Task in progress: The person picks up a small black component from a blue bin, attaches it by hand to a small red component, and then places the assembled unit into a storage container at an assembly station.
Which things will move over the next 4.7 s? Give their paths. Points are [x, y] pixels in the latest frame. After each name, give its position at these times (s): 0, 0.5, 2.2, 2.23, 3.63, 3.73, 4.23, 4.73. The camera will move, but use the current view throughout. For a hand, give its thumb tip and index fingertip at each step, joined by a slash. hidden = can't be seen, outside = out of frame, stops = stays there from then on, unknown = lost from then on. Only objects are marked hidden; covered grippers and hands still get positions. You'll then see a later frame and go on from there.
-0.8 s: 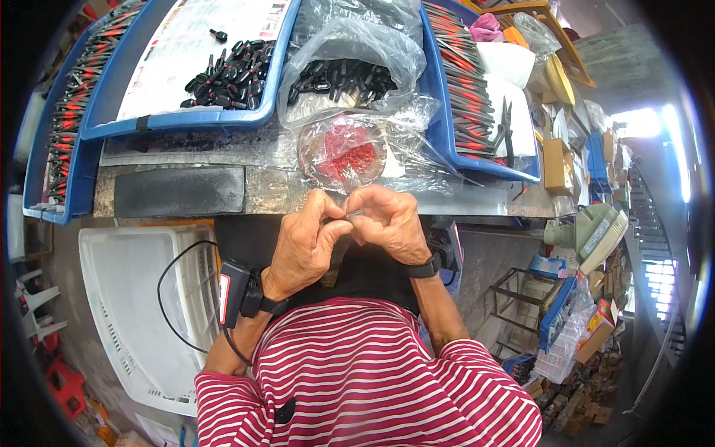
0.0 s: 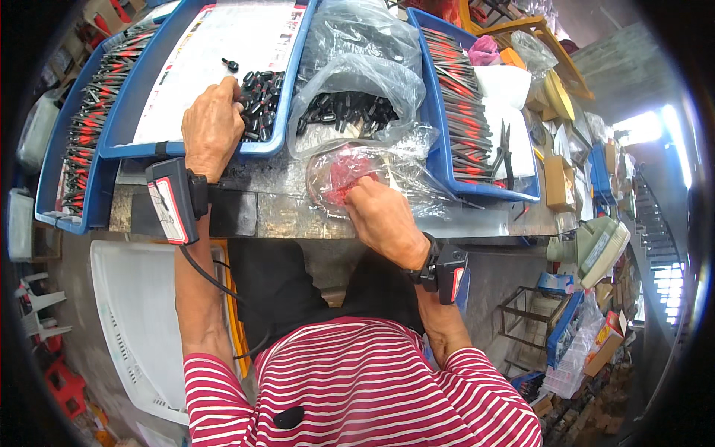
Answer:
small black plastic component: hidden hidden [352, 199] [352, 200] [352, 199] [352, 200] [355, 207] [348, 221]
left hand: [235, 101]/[231, 93] [332, 122]/[345, 107] [351, 211]/[350, 190] [351, 211]/[351, 191] [352, 209]/[355, 185] [350, 209]/[353, 186] [347, 215]/[355, 200] [341, 227]/[340, 216]
right hand: [351, 205]/[355, 201] [356, 199]/[358, 194] [381, 184]/[373, 182] [381, 185]/[373, 182] [360, 217]/[366, 190] [361, 218]/[366, 192] [375, 203]/[370, 196] [365, 222]/[365, 216]

